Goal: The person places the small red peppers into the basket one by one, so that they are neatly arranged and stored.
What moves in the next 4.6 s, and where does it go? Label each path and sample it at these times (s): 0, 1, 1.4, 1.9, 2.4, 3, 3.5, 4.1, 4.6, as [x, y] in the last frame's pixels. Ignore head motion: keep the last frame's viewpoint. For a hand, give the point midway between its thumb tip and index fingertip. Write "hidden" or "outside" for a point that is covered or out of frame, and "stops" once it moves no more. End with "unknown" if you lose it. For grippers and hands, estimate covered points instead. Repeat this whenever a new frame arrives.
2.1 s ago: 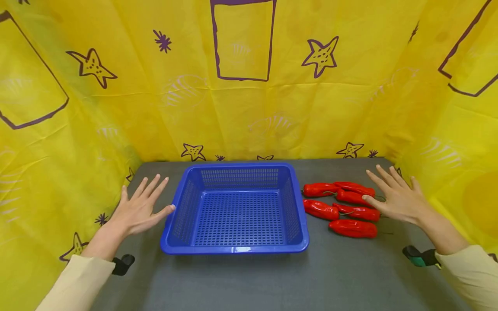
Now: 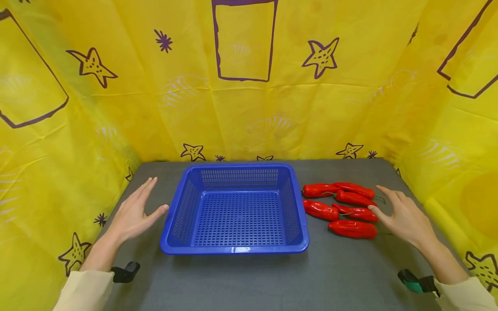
left hand: [157, 193] [164, 197] [166, 199] [170, 202] stops
right hand: [374, 198] [374, 219] [376, 224] [374, 229] [369, 228] [365, 223] [363, 222] [368, 220] [372, 222]

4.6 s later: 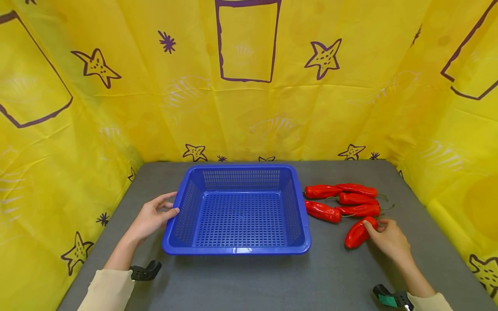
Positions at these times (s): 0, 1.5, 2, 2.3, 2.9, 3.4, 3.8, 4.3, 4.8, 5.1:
small red pepper: [360, 232] [372, 230] [368, 221] [360, 214] [343, 204] [327, 193] [312, 187] [291, 185] [276, 187] [266, 189]
right hand: [374, 223] [379, 218] [372, 207] [363, 201] [344, 188] [327, 178] [310, 172] [287, 170] [272, 173] [261, 176]

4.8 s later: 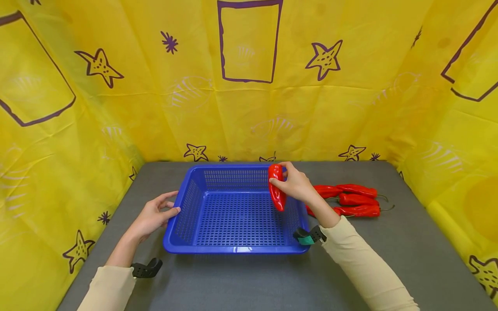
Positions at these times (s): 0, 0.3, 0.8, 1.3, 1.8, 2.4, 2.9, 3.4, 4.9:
small red pepper: [276, 187] [267, 189] [251, 192] [239, 195] [230, 198] [221, 206] [215, 211] [209, 215] [204, 215]
right hand: [272, 173] [262, 176] [246, 180] [233, 184] [224, 187] [216, 195] [212, 201] [205, 205] [206, 201]

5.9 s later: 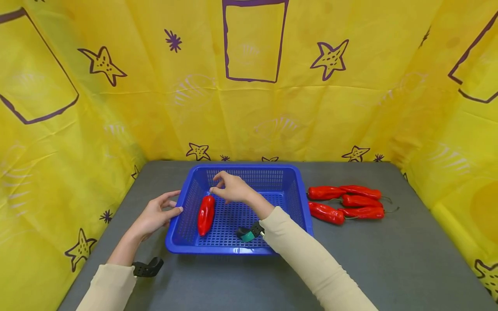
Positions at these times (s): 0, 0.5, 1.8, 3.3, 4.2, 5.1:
right hand: [209, 186] [217, 177] [285, 170] [339, 210] [336, 217] [339, 220]

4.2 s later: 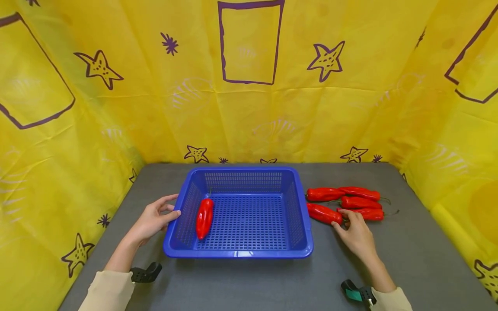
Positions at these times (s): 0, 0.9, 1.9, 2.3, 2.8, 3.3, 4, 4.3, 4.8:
right hand: [335, 218] [338, 221] [341, 217] [346, 216] [336, 219] [329, 216] [328, 210] [326, 207] [323, 208]

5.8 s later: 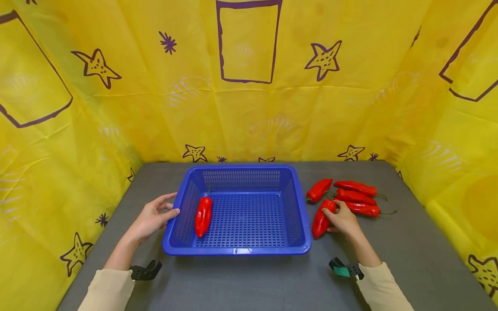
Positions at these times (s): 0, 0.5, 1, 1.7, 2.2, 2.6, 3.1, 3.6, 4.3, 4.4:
small red pepper: [323, 219] [327, 220] [326, 213] [327, 200] [324, 192] [317, 186] [302, 182] [287, 182] [265, 187] [262, 188]
right hand: [328, 207] [329, 207] [328, 199] [327, 184] [324, 176] [316, 169] [300, 166] [285, 167] [260, 173] [257, 174]

